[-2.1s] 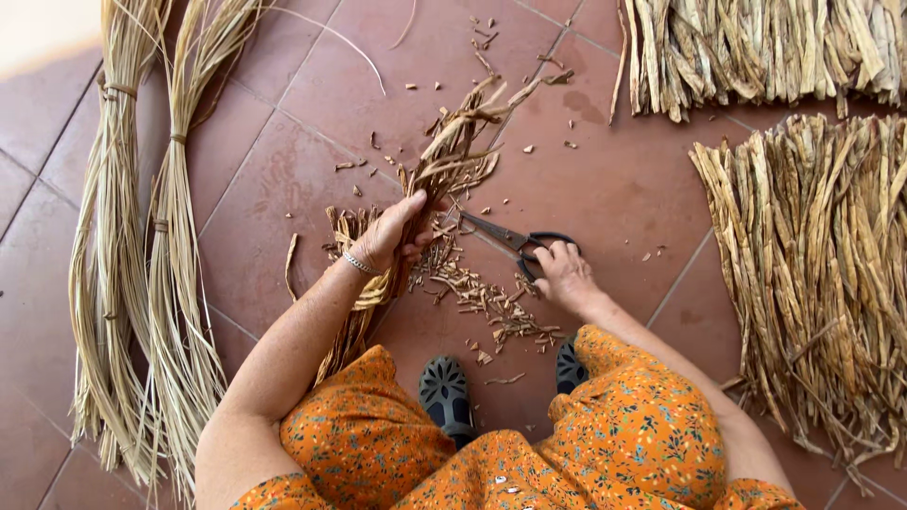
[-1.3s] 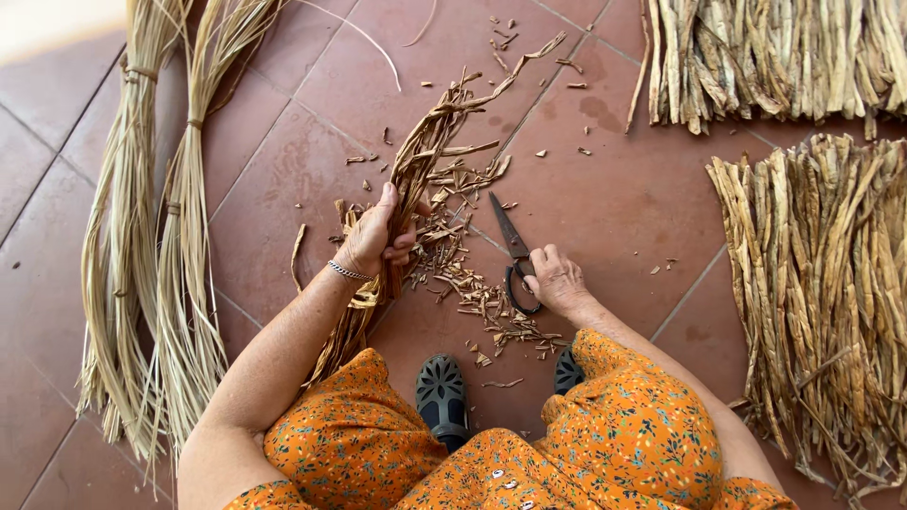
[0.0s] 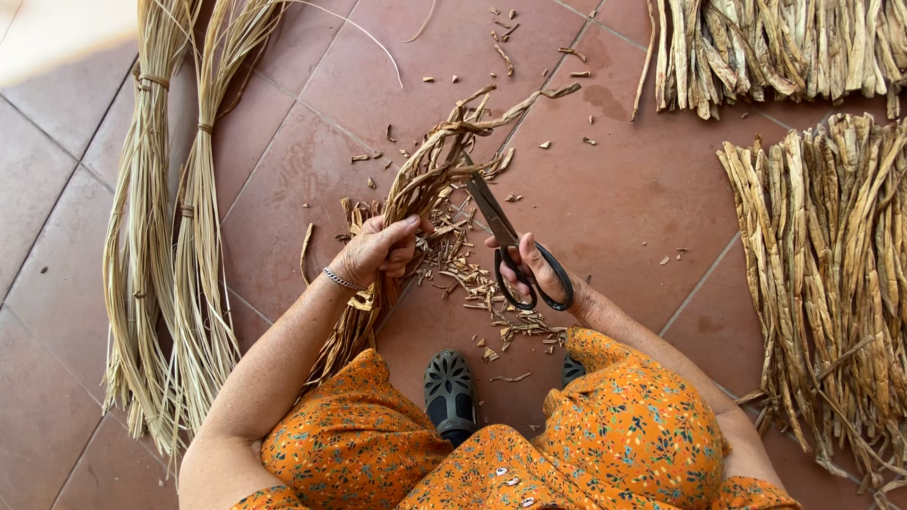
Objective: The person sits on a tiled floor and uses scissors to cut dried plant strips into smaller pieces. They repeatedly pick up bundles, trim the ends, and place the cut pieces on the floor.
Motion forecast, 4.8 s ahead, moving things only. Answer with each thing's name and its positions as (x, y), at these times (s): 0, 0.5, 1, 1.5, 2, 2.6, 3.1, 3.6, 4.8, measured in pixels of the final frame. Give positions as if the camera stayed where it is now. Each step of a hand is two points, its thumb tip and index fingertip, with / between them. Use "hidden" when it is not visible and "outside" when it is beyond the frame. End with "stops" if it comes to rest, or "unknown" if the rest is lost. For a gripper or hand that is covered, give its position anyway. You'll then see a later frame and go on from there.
large black-handled scissors: (510, 244) (548, 241) (547, 248) (533, 246) (542, 246) (540, 250) (541, 259) stops
bundle of twisted tan dried strips: (401, 210) (401, 211) (406, 216) (417, 220) (412, 215) (414, 217) (410, 217) (420, 224) (415, 223)
left hand: (414, 220)/(428, 232) (403, 211)/(430, 234) (420, 225)/(411, 243) (429, 244)/(433, 246) (419, 233)/(417, 252) (420, 239)/(409, 253) (416, 238)/(403, 251) (428, 247)/(432, 245) (423, 243)/(423, 240)
right hand: (529, 236)/(486, 245) (556, 240)/(528, 241) (553, 266)/(537, 233) (535, 268)/(533, 237) (538, 263)/(534, 243) (544, 265)/(533, 233) (542, 270)/(530, 262) (571, 267)/(513, 258) (570, 269)/(525, 264)

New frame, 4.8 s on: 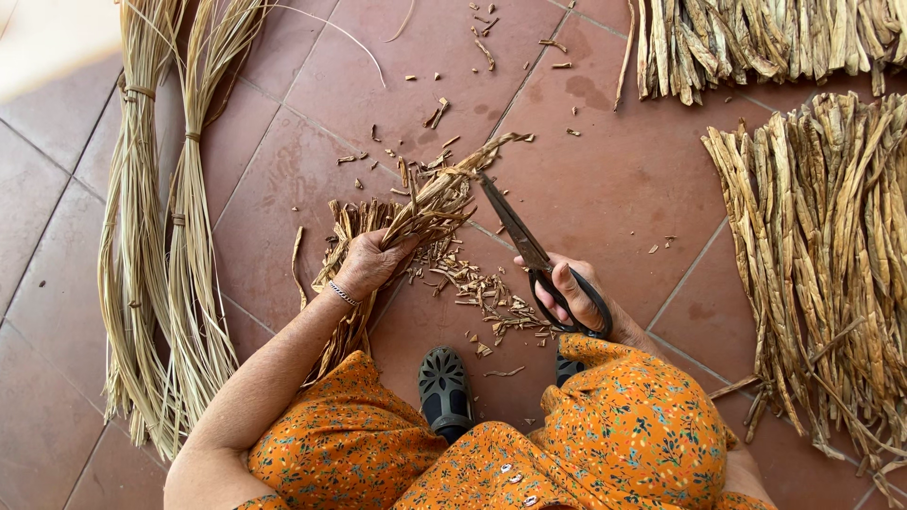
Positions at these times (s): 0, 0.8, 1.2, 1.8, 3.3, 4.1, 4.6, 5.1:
large black-handled scissors: (536, 258) (550, 219) (537, 252) (522, 241) (528, 259) (503, 263) stops
bundle of twisted tan dried strips: (407, 222) (409, 223) (390, 217) (395, 216) (370, 223) (446, 27) (678, 289) (697, 285)
left hand: (416, 242)/(416, 239) (415, 248)/(415, 257) (395, 233)/(387, 250) (400, 236)/(393, 251) (398, 246)/(390, 226) (448, 83)/(449, 103) (676, 315)/(713, 298) (604, 318)/(648, 301)
right hand: (562, 264)/(518, 260) (561, 229)/(534, 229) (537, 261)/(531, 241) (506, 260)/(524, 227) (527, 272)/(519, 262) (526, 283)/(521, 276) (699, 295)/(659, 280) (713, 310)/(689, 295)

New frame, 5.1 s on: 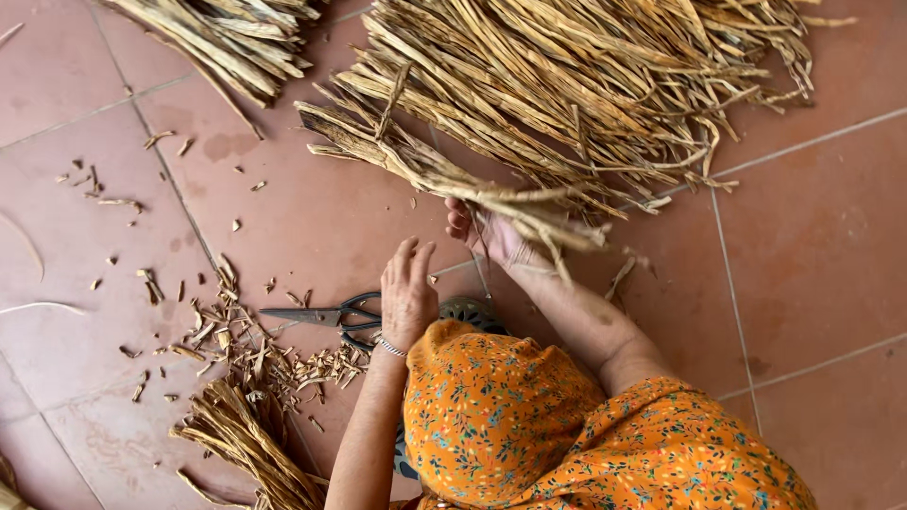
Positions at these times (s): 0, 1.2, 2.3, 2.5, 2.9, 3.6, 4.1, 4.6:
large black-handled scissors: (335, 317) (335, 317) (335, 317) (302, 302) (320, 281) (294, 351) (302, 340) (304, 358)
bundle of twisted tan dried strips: (453, 181) (444, 120) hidden hidden hidden hidden hidden hidden
small bunch of brown dried strips: hidden hidden (227, 425) (218, 411) (217, 416) (244, 422) (253, 410) (250, 409)
left hand: (419, 283)/(428, 242) (253, 379)/(250, 358) (257, 424)/(239, 434) (260, 405)/(237, 414) (235, 418)/(234, 410) (259, 416)/(260, 412) (274, 408)/(277, 405) (268, 408)/(261, 395)
right hand: (485, 184)/(456, 196) (402, 130)/(370, 124) (307, 341)/(296, 339) (327, 335)/(307, 325) (351, 306)/(323, 285) (270, 386)/(283, 360) (279, 377)/(295, 348) (285, 394)/(292, 361)

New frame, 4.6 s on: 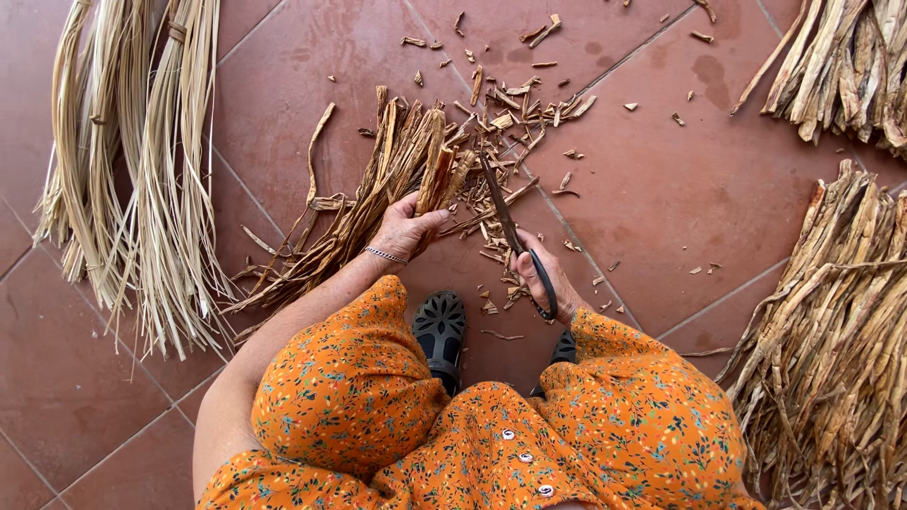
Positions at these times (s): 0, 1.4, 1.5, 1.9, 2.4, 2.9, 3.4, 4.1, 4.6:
small bunch of brown dried strips: (432, 195) (443, 197) (444, 198) (448, 201) (449, 201) (445, 202) (453, 200) stops
left hand: (443, 215)/(444, 200) (446, 210)/(448, 213) (448, 212)/(451, 215) (452, 214)/(455, 214) (453, 216)/(455, 217) (449, 212)/(456, 209) (454, 218)/(455, 214) (455, 223)/(447, 218) (453, 219)/(458, 234)
right hand: (521, 255)/(511, 231) (520, 254)/(509, 232) (518, 254)/(506, 233) (513, 255)/(508, 233) (514, 256)/(509, 233) (520, 248)/(513, 242) (512, 261)/(500, 237) (515, 251)/(503, 251) (527, 246)/(517, 225)

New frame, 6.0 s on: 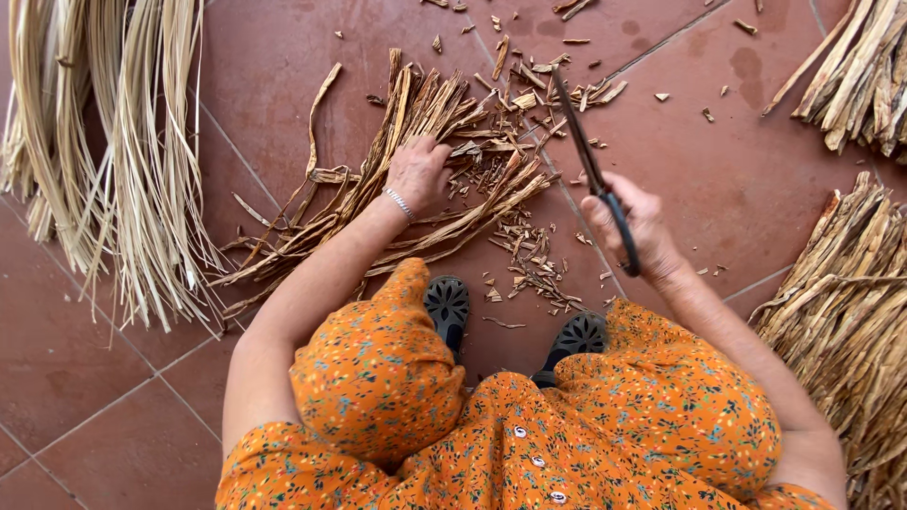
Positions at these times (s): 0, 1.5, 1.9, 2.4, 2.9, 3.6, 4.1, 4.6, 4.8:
large black-handled scissors: (597, 181) (560, 128) (616, 111) (783, 57) (609, 80) (504, 169) (570, 137) (546, 147) (555, 149)
single long brown dried strip: hidden (480, 183) (495, 184) (558, 153) (520, 150) (448, 132) (299, 59) (262, 204) (251, 247)
left hand: (449, 173)/(445, 158) (452, 204)/(457, 212) (439, 224)/(444, 230) (409, 237)/(411, 234) (507, 185)/(514, 175) (447, 139)/(449, 132) (315, 115)/(341, 119) (193, 171)/(194, 188) (384, 139)/(377, 137)
right hand: (585, 203)/(588, 183) (525, 155)/(540, 125) (577, 131)/(593, 101) (732, 65)/(770, 31) (568, 102)/(585, 70) (505, 178)/(497, 174) (580, 130)/(549, 149) (541, 141)/(529, 159) (550, 147)/(538, 164)

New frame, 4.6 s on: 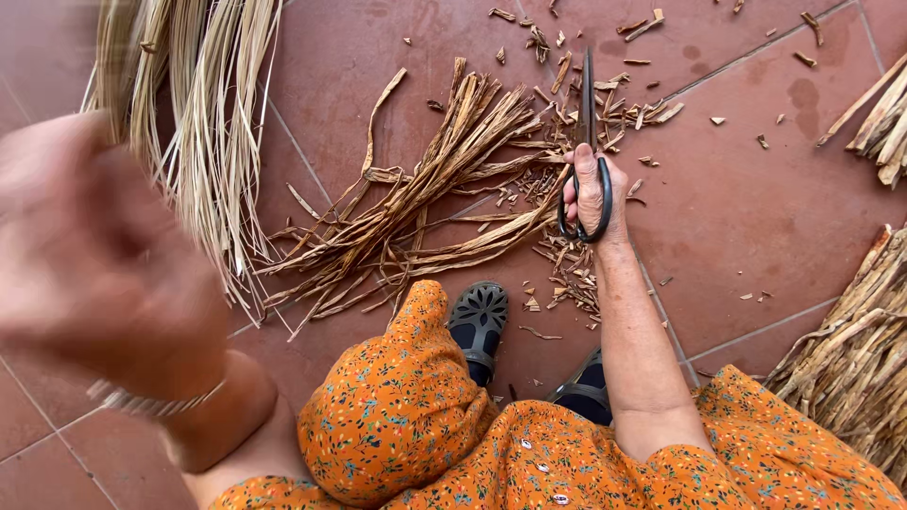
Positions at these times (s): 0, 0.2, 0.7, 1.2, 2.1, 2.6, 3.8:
large black-handled scissors: (587, 153) (596, 156) (596, 183) (534, 188) (519, 193) (528, 190) (529, 199)
single long brown dried strip: (273, 199) (260, 240) hidden hidden hidden hidden hidden
bundle of brown dried strips: (422, 181) (422, 181) (469, 127) (455, 135) (452, 144) (455, 143) (457, 135)
left hand: (197, 186)/(198, 201) (410, 131)/(403, 127) (487, 136)/(477, 129) (461, 149)/(467, 146) (472, 170)/(466, 164) (479, 175)/(468, 169) (477, 154)/(475, 146)
right hand: (583, 148)/(566, 163) (592, 155)/(574, 169) (590, 180)/(575, 193) (541, 190)/(517, 186) (523, 193)/(503, 192) (534, 189)/(510, 198) (526, 203)/(521, 200)

